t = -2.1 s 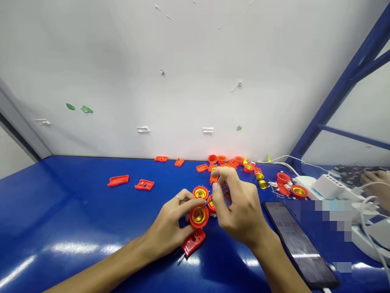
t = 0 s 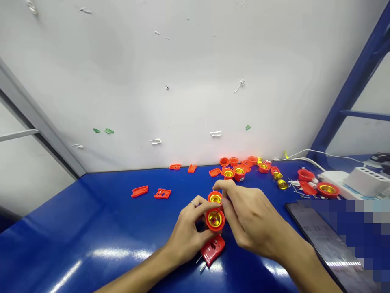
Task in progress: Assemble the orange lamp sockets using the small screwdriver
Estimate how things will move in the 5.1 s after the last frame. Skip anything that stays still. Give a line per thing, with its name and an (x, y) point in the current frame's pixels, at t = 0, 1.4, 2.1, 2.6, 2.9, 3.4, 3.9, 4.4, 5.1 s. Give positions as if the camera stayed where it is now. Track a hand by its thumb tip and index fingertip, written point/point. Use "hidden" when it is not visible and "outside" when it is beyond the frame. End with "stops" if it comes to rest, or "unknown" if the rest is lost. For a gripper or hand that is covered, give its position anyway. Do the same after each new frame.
round orange socket housing: (214, 220) (202, 217) (204, 215) (207, 215) (207, 216) (206, 217) (203, 222) (202, 214) (205, 218)
gold threaded socket insert: (214, 219) (203, 214) (208, 211) hidden hidden hidden (213, 214) (210, 207) (210, 208)
small screwdriver: (221, 207) (235, 206) (228, 221) (227, 225) (229, 221) (232, 214) (241, 214) hidden hidden
left hand: (219, 227)/(223, 212) (200, 223)/(217, 211) (215, 227)/(206, 188) (214, 230)/(213, 198) (213, 228)/(214, 201) (212, 224)/(211, 206) (198, 221)/(212, 214) (199, 216)/(209, 203) (212, 225)/(217, 196)
right hand: (226, 201)/(215, 193) (218, 196)/(218, 205) (209, 223)/(201, 201) (210, 207)/(210, 220) (210, 209)/(211, 223) (210, 210)/(210, 222) (218, 219)/(209, 207) (214, 223)/(210, 224) (209, 218)/(212, 220)

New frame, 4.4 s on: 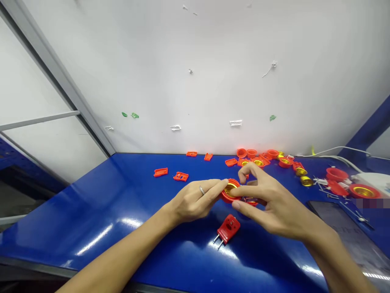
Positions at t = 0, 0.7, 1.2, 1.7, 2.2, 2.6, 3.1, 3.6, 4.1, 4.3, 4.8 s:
round orange socket housing: (230, 190) (231, 196) (227, 194) (217, 194) (203, 201) (207, 200) stops
gold threaded socket insert: (230, 189) (229, 190) (228, 190) (227, 191) (223, 198) (222, 203) (223, 206) (223, 200) (226, 198) (223, 190) (225, 192)
left hand: (218, 196)/(232, 184) (230, 206)/(237, 181) (229, 206)/(235, 185) (217, 198)/(230, 183) (208, 204)/(218, 192) (225, 213)/(225, 204) (225, 211)/(227, 206) (223, 206)/(224, 201) (228, 205)/(230, 196) (227, 193)/(228, 191) (224, 182)/(225, 198)
right hand: (235, 204)/(230, 204) (230, 198)/(231, 201) (235, 200)/(231, 203) (235, 191)/(231, 194) (230, 196)/(229, 199) (227, 204)/(227, 210) (236, 191)/(234, 191) (236, 189)/(236, 190) (239, 188)/(237, 189) (237, 192)/(232, 188) (229, 195)/(225, 185)

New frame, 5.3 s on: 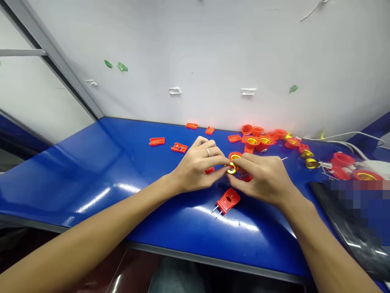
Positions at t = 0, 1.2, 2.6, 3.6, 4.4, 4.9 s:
round orange socket housing: (210, 170) (210, 170) (229, 169) (224, 161) (223, 162) (224, 166)
gold threaded socket insert: (232, 168) (237, 161) (229, 168) (224, 159) (223, 161) (224, 165)
small screwdriver: hidden hidden hidden (253, 192) (264, 183) (260, 181)
left hand: (230, 166)/(231, 167) (216, 173)/(224, 158) (223, 167)/(235, 162) (217, 164)/(229, 154) (215, 163)/(230, 155) (218, 163)/(232, 158)
right hand: (235, 169)/(234, 167) (238, 166)/(238, 162) (232, 178)/(231, 161) (224, 186)/(220, 165) (231, 179)/(229, 151) (230, 174)/(229, 153)

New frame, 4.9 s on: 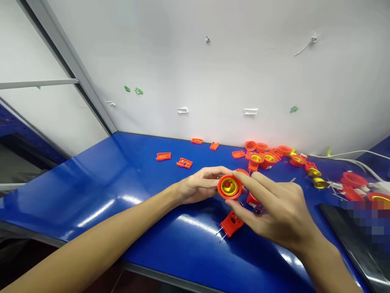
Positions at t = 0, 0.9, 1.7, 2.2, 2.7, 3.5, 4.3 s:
round orange socket housing: (230, 187) (229, 188) (228, 193) (225, 184) (212, 184) stops
gold threaded socket insert: (230, 187) (229, 188) (228, 192) (225, 185) (212, 182) stops
small screwdriver: (266, 205) (265, 205) (264, 207) (259, 200) (268, 192) outside (329, 220)
orange two-pin plug body: (232, 224) (232, 224) (232, 224) (232, 224) (232, 224) (238, 232) (263, 251)
left hand: (223, 184)/(238, 178) (223, 187)/(236, 182) (231, 212)/(238, 180) (226, 178)/(227, 178) (214, 179)/(211, 176) (231, 241)/(236, 228) (281, 287)/(262, 241)
right hand: (235, 195)/(235, 174) (234, 198)/(236, 174) (232, 202)/(237, 181) (228, 199)/(236, 177) (256, 178)/(250, 172) (364, 212)/(326, 208) outside/(321, 214)

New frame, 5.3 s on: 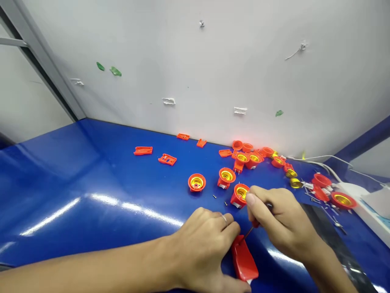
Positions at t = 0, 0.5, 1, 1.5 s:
small screwdriver: (257, 221) (255, 213) (262, 218) (268, 223)
left hand: outside/(229, 247) outside/(233, 246) outside/(239, 243) outside/(239, 241)
right hand: (246, 195)/(259, 224) (246, 191)/(256, 205) (255, 199)/(245, 195) (259, 196)/(271, 218)

